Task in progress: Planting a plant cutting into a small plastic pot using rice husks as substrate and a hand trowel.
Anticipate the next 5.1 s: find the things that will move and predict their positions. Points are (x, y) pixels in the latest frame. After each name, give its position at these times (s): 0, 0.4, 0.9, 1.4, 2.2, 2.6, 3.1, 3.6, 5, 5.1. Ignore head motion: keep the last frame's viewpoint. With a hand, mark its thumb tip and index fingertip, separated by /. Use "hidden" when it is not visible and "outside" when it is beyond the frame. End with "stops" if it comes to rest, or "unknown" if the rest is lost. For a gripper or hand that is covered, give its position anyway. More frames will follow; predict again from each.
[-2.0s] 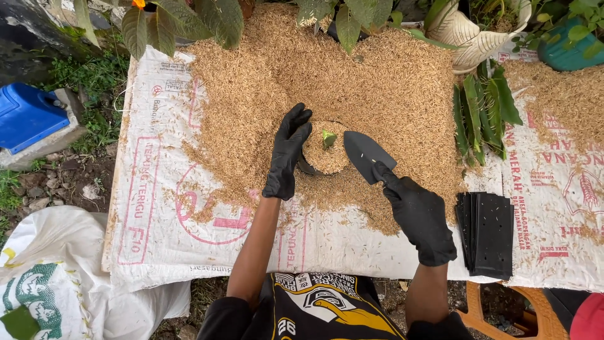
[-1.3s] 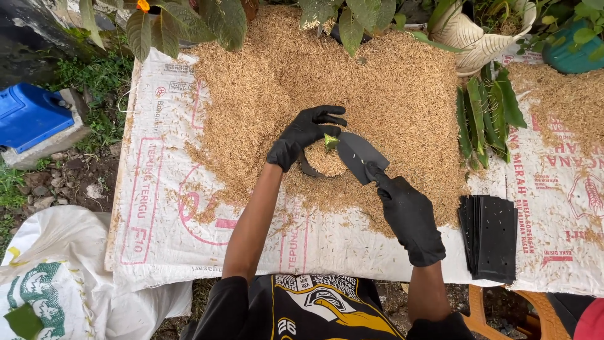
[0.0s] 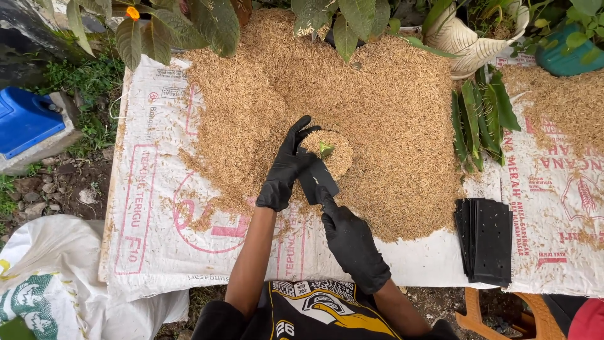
black hand trowel: (323, 192) (365, 199) (348, 126) (334, 126) (392, 139) (390, 121) (372, 112) (356, 112) (388, 155) (395, 165)
left hand: (313, 157)/(311, 119) (309, 153)/(304, 126) (314, 143)/(308, 125) (326, 135)/(316, 126) (324, 178)/(291, 141) (327, 183)/(294, 147) (325, 182)/(294, 148) (325, 184)/(294, 150) (323, 185)/(293, 155) (322, 186)/(309, 160)
right hand: (324, 217)/(323, 191) (372, 217)/(369, 197) (365, 136)/(352, 124) (354, 131)/(338, 127) (397, 157)/(397, 134) (399, 134)/(395, 118) (386, 115)/(395, 108) (377, 110)/(381, 109) (428, 166)/(428, 160) (437, 172)/(436, 167)

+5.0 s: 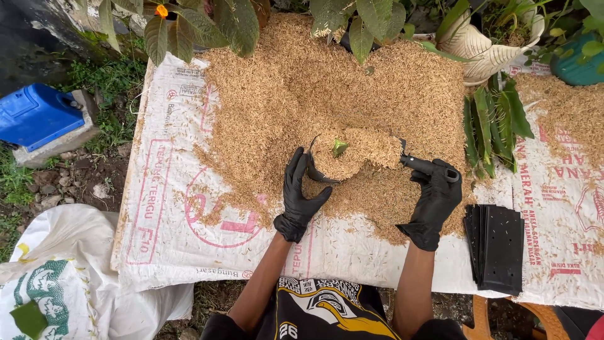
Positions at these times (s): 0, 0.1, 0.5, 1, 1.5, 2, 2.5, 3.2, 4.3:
black hand trowel: (398, 157) (405, 167) (374, 181) (408, 181) (381, 127) (406, 150) (396, 171) (399, 156) (394, 176)
left hand: (333, 183)/(305, 153) (333, 184)/(321, 158) (310, 184)/(311, 156) (314, 180)/(317, 155) (315, 162)/(310, 130) (328, 156)/(338, 133) (321, 176)/(335, 161) (325, 162)/(333, 139) (328, 180)/(332, 159)
right hand: (439, 168)/(439, 162) (448, 175)/(446, 169) (419, 182)/(415, 180) (456, 188)/(453, 182) (431, 128)/(431, 120) (458, 162)/(453, 154) (446, 175)/(444, 169) (444, 174)/(444, 164) (441, 180)/(437, 175)

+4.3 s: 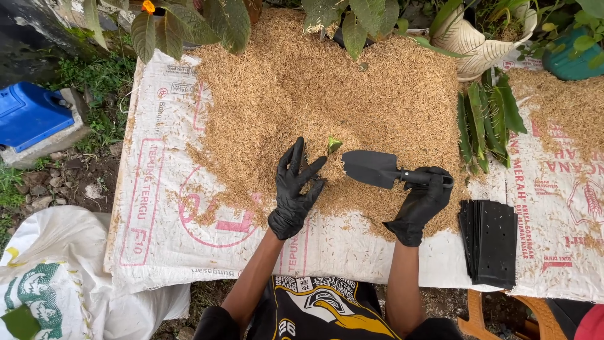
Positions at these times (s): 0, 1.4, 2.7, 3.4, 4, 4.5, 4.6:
black hand trowel: (390, 172) (375, 185) (382, 114) (335, 112) (408, 165) (348, 195) (349, 196)
left hand: (323, 178)/(327, 156) (316, 156)/(295, 122) (307, 127)/(308, 104) (327, 140)/(319, 128) (326, 152)/(311, 121) stops
right hand: (436, 176)/(433, 170) (381, 175)/(385, 167) (380, 109)/(386, 104) (325, 116)/(328, 98) (399, 160)/(424, 139) (343, 188)/(349, 180) (340, 187)/(348, 182)

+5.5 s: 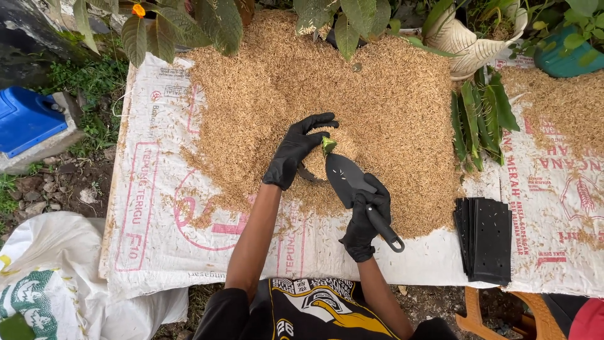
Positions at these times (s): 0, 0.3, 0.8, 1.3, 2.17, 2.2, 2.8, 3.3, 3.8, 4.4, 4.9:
black hand trowel: (361, 196) (365, 198) (372, 165) (354, 124) (346, 121) (346, 122) (397, 137) (390, 149) (382, 181) (398, 150) (396, 149)
left hand: (334, 135)/(336, 115) (333, 138)/(336, 117) (326, 137)/(331, 118) (314, 136)/(312, 118) (323, 138)/(317, 123) (323, 139)/(317, 123) (317, 159)/(320, 147) (310, 158)/(320, 151) (298, 145)/(290, 121) (302, 125)/(305, 104) (303, 128)/(309, 102)
right hand: (359, 191)/(359, 195) (364, 192)/(364, 195) (373, 166)/(377, 163) (355, 121)/(356, 99) (369, 127)/(357, 107) (365, 127)/(354, 108) (375, 134)/(380, 114) (377, 147)/(369, 131) (353, 170)/(359, 155) (363, 140)/(381, 127) (365, 141)/(382, 123)

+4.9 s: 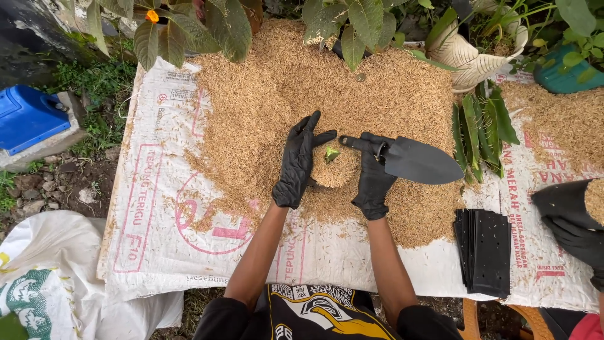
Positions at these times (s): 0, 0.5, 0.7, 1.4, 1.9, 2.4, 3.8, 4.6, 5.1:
black hand trowel: (400, 158) (427, 152) (378, 162) (363, 163) (368, 170) (359, 197) (407, 176) (337, 126) (370, 145)
left hand: (310, 134)/(316, 109) (339, 133)/(344, 118) (337, 126)/(351, 116) (350, 149)/(355, 129) (344, 136)/(354, 113) (324, 152)/(314, 110) (313, 149)/(312, 123) (325, 140)/(319, 136) (314, 138)/(318, 119)
right hand: (370, 149)/(387, 132) (381, 157)/(395, 155) (370, 178)/(390, 172) (359, 183)/(360, 152) (362, 192)/(362, 160) (349, 219)/(349, 192) (399, 198)/(407, 164) (346, 128)/(319, 123) (362, 167)/(362, 138)

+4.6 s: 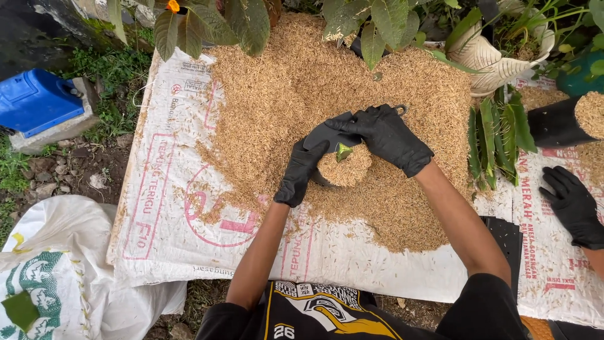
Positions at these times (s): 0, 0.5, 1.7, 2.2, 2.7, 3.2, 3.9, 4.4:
black hand trowel: (349, 127) (381, 148) (390, 161) stops
small black plastic pot with rice husks and cutting: hidden hidden (341, 164) (347, 157) (341, 162) (229, 186) (187, 197) (175, 165)
left hand: (336, 140)/(330, 135) (326, 138)/(330, 119) (340, 194)/(314, 146) (346, 186)/(320, 140) (339, 193)/(311, 145) (226, 210)/(193, 191) (215, 212)/(158, 207) (199, 182)/(151, 174)
right hand: (358, 129)/(331, 123) (372, 170)/(374, 140) (332, 189)/(375, 137) (334, 189)/(376, 146) (330, 185)/(369, 154) (237, 211)/(247, 161) (254, 196)/(250, 159) (386, 179)/(389, 163)

